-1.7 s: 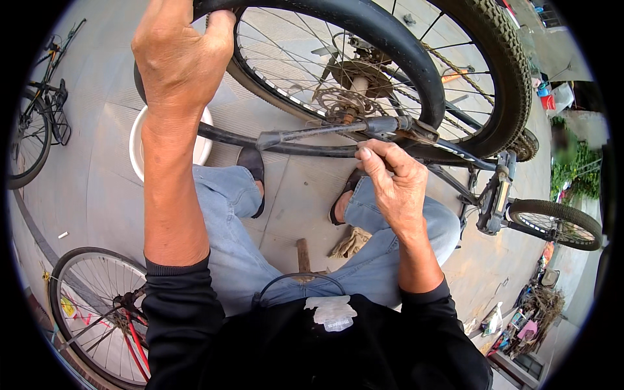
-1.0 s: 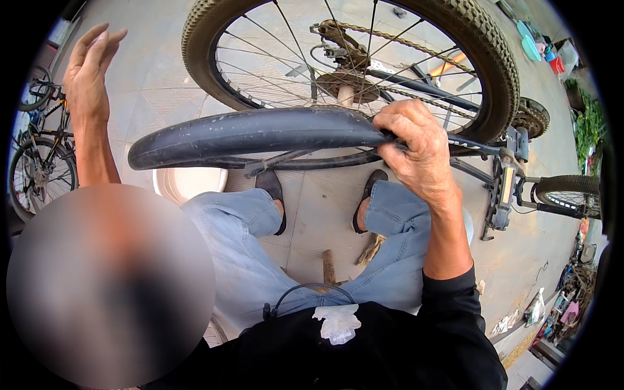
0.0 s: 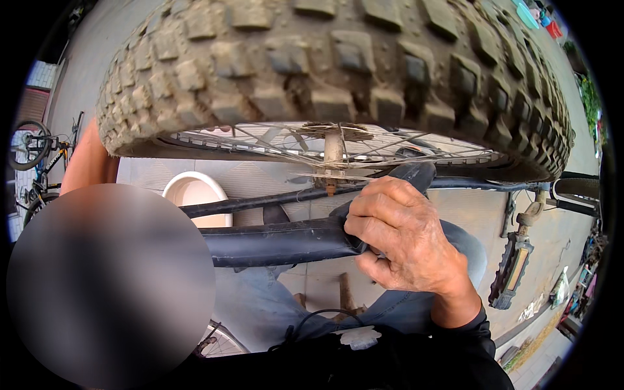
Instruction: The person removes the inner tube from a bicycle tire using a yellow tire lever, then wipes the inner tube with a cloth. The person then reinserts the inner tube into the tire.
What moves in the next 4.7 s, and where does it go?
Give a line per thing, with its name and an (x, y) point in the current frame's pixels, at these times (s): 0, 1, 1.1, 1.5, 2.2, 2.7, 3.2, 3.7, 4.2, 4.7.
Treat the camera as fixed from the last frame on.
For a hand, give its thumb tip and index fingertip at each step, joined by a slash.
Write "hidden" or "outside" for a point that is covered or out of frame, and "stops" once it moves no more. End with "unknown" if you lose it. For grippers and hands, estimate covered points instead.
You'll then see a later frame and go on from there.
black inner tube: (273, 244) hidden hidden hidden (220, 245) (274, 267) (264, 262) (267, 266) (271, 254) (269, 249)
bicycle rear wheel with knobby tire: (333, 132) (329, 210) (330, 211) (323, 211) (330, 119) (327, 133) (302, 146) (323, 134) (326, 135) (311, 141)
left hand: (214, 76)/(222, 71) (258, 119)/(273, 128) (257, 121)/(273, 131) (256, 122)/(276, 134) (181, 60)/(189, 59) (185, 133)/(192, 129) (141, 126)/(153, 117) (185, 123)/(193, 131) (192, 117)/(192, 125) (174, 104)/(177, 105)
right hand: (359, 254)/(357, 230) (325, 271)/(337, 231) (325, 271)/(336, 231) (317, 268)/(329, 225) (348, 245)/(338, 211) (365, 240)/(349, 208) (363, 232)/(357, 191) (358, 238)/(360, 200) (356, 236)/(359, 197) (357, 233)/(358, 195)

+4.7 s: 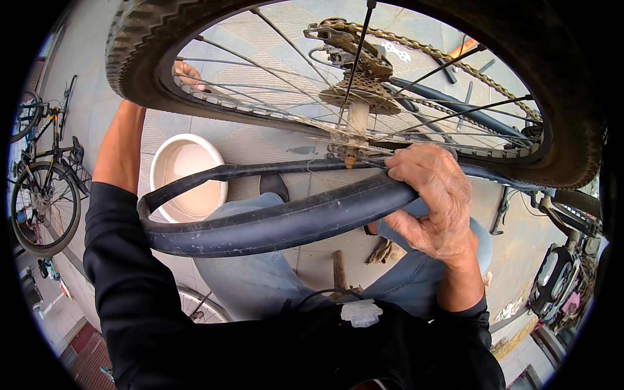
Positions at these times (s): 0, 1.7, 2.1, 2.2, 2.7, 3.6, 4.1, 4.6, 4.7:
black inner tube: (283, 222) (260, 142) (259, 84) stops
bicycle rear wheel with knobby tire: (360, 102) outside outside outside outside (501, 312) (450, 331) (385, 175) (371, 157)
thin dark rubber rim strip: hidden hidden hidden outside outside (424, 293) hidden hidden hidden
right hand: (386, 212)/(398, 171) (395, 222)/(414, 153) unknown

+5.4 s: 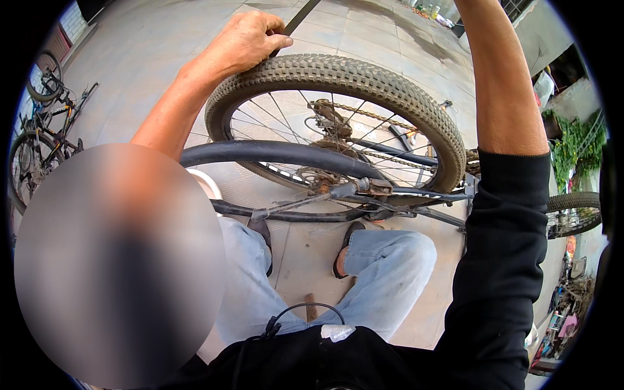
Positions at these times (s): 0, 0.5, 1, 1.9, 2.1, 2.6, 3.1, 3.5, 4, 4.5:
black inner tube: (278, 151) (278, 151) (278, 151) (278, 151) (278, 151) (305, 158) (273, 156) (260, 146) (261, 147) (268, 155)
bicycle rear wheel with knobby tire: (334, 141) (317, 150) (322, 154) (339, 156) (339, 156) (342, 155) (322, 159) (324, 152) (319, 158) (322, 159)
thin dark rubber rim strip: (302, 15) (153, 51) (57, 154) hidden hidden hidden hidden hidden hidden hidden
left hand: (286, 37)/(278, 39) (115, 43)/(118, 43) (25, 158)/(29, 155) (185, 221)/(186, 219) (259, 179)/(259, 165) (284, 154)/(284, 149) (276, 148)/(265, 163) (256, 136)/(253, 145) (246, 139)/(249, 138) (258, 149)/(261, 139)

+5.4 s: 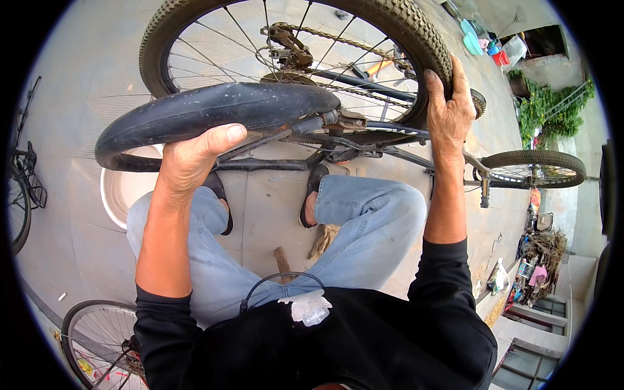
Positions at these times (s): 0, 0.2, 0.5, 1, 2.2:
black inner tube: (219, 107) (213, 151) (216, 182) (216, 181) (192, 90)
bicycle rear wheel with knobby tire: (290, 80) (287, 85) (279, 86) (271, 86) (285, 111)
left hand: (238, 134)/(241, 101) (283, 178)/(280, 143) (304, 193)/(298, 166) (305, 192)/(301, 152) (264, 83)/(273, 72)
right hand: (426, 73)/(453, 58) (435, 94)/(453, 83) (430, 103)/(456, 92) (429, 72)/(452, 62) (358, 116)/(367, 104)

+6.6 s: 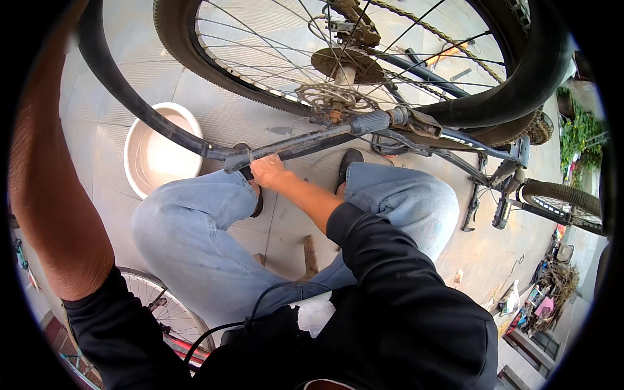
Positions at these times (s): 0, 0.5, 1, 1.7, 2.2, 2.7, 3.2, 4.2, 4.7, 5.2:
black inner tube: (531, 83) (433, 9) (431, 24) outside (270, 7) (269, 10) (269, 10) (250, 86) (270, 109) (277, 115)
beige cloth: hidden (348, 248) (348, 248) (361, 232) (365, 228) (430, 223) (499, 238) (356, 138) (349, 172) (430, 161)
right hand: (251, 175)/(253, 168) (312, 221)/(308, 183) (418, 85)/(451, 52) (498, 186)/(495, 178) (361, 231)/(366, 233) (435, 222)/(430, 218) (506, 196)/(508, 176) (416, 148)/(405, 78) (323, 167)/(336, 122) (433, 89)/(426, 84)

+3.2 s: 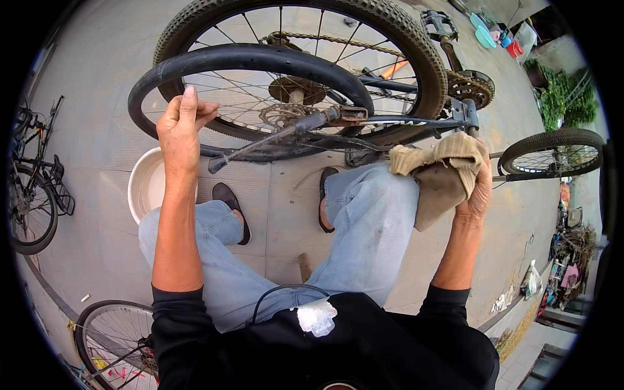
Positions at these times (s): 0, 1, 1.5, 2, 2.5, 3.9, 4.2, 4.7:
black inner tube: (244, 57) (235, 119) (252, 134) (257, 136) (242, 163) (209, 206) (214, 202) (252, 162)
beige cloth: (441, 174) (288, 118) (310, 164) (372, 140) (334, 153) (271, 217) (275, 208) (312, 149)
left hand: (191, 87)/(208, 103) (244, 137)/(261, 123) (233, 143)/(262, 133) (228, 152)/(255, 142) (242, 167)/(258, 151) (280, 240)/(269, 218) (293, 246)/(272, 226) (240, 175)/(246, 143)
right hand: (463, 157)/(461, 141) (286, 90)/(285, 67) (279, 150)/(283, 118) (363, 86)/(364, 86) (287, 169)/(274, 158) (268, 227)/(265, 199) (298, 178)/(283, 139) (321, 150)/(317, 123)

